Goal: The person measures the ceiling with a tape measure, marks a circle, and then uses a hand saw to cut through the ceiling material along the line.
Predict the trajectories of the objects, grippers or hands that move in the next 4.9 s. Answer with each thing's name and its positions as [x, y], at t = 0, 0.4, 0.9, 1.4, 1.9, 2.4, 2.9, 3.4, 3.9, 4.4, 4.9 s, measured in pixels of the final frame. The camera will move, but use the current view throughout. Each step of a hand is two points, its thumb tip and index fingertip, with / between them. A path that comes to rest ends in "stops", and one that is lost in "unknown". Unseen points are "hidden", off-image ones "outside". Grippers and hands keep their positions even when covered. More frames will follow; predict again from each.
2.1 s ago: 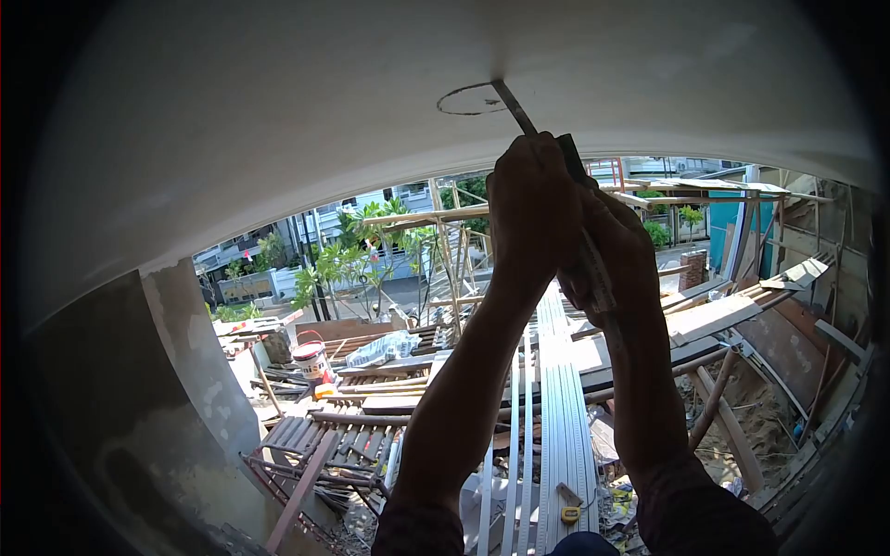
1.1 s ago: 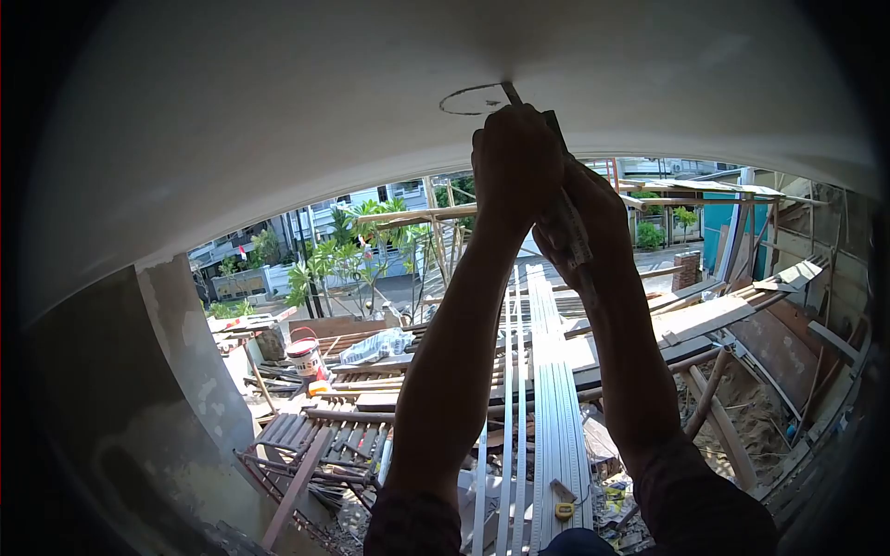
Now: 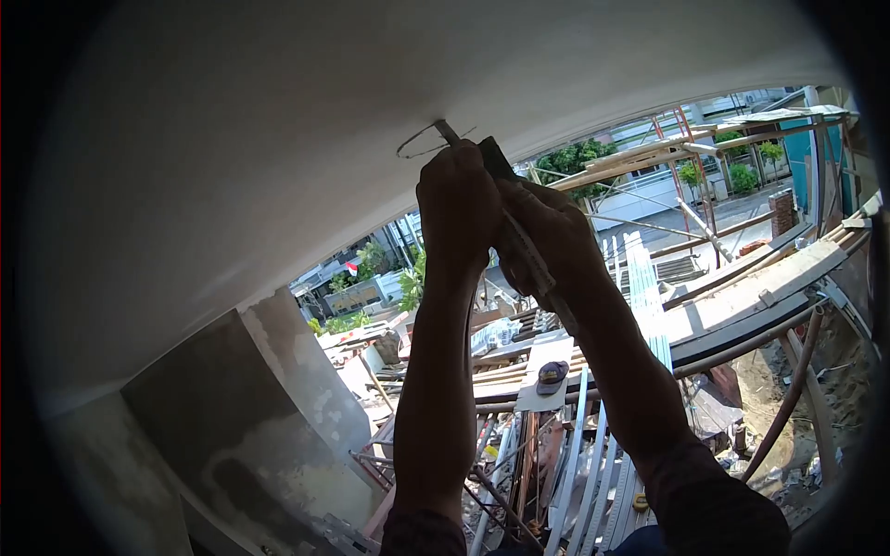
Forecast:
thin hand saw with dark handle: [506, 220] [522, 213] [533, 228] [505, 218] [517, 206] [514, 202] [513, 191] [531, 194] [600, 438] [681, 519] [703, 514]
left hand: [482, 155]/[474, 157] [491, 156]/[491, 169] [501, 154]/[505, 180] [469, 134]/[473, 157] [483, 119]/[485, 139] [466, 127]/[476, 142] [463, 123]/[456, 140] [483, 127]/[487, 148] [587, 432]/[596, 435] [665, 524]/[663, 534] [655, 537]/[646, 539]
right hand: [511, 177]/[485, 195] [542, 163]/[519, 202] [545, 171]/[537, 210] [518, 150]/[489, 179] [530, 145]/[497, 176] [524, 139]/[505, 168] [527, 133]/[513, 161] [541, 150]/[525, 174] [620, 438]/[613, 442] [683, 521]/[674, 515] [689, 510]/[684, 502]

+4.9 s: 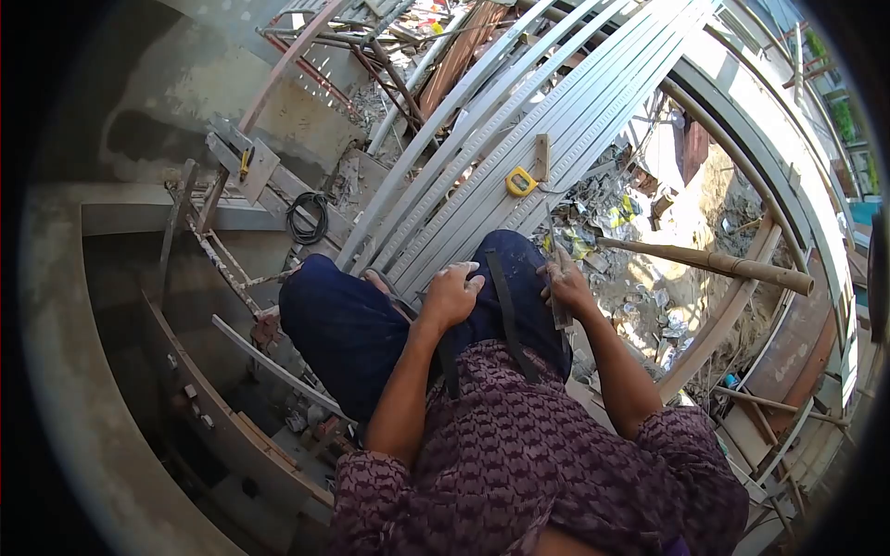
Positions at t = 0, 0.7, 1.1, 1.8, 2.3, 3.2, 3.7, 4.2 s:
thin hand saw with dark handle: [559, 286] [577, 309] [571, 304] hidden hidden hidden hidden hidden
left hand: [478, 273]/[472, 262] [364, 219]/[350, 208] [385, 180]/[377, 171] unknown
right hand: [549, 264]/[554, 243] [567, 270]/[566, 271] [573, 265]/[572, 266] unknown

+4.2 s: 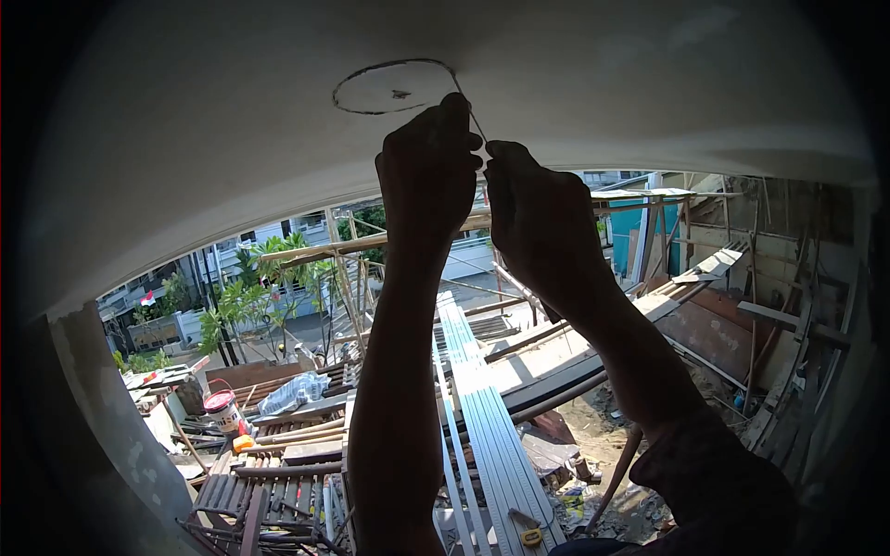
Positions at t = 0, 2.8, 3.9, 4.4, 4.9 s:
thin hand saw with dark handle: [495, 174] [541, 179] hidden [541, 180] [552, 197]
left hand: [461, 120]/[465, 127] outside unknown
right hand: [490, 173]/[494, 153] [475, 101]/[495, 93] unknown

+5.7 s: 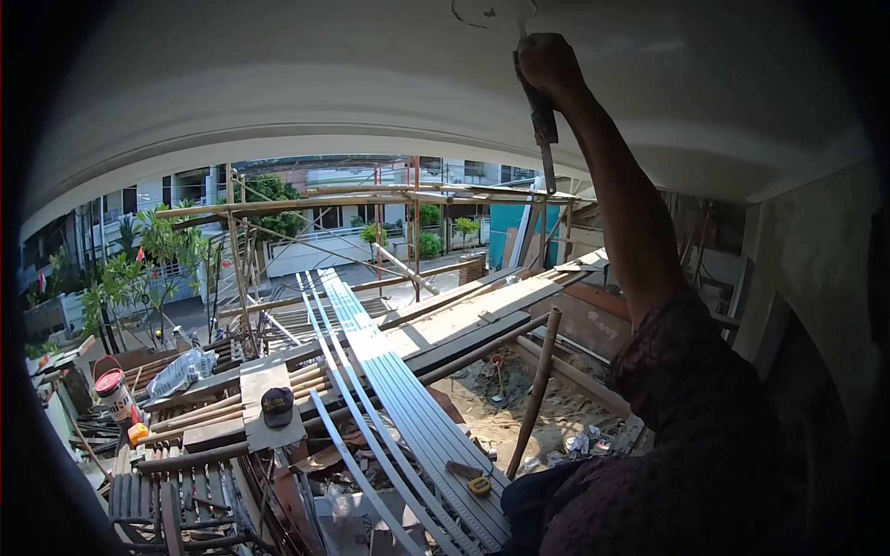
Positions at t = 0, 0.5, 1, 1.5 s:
thin hand saw with dark handle: [537, 104] [549, 109] [539, 112] [560, 107]

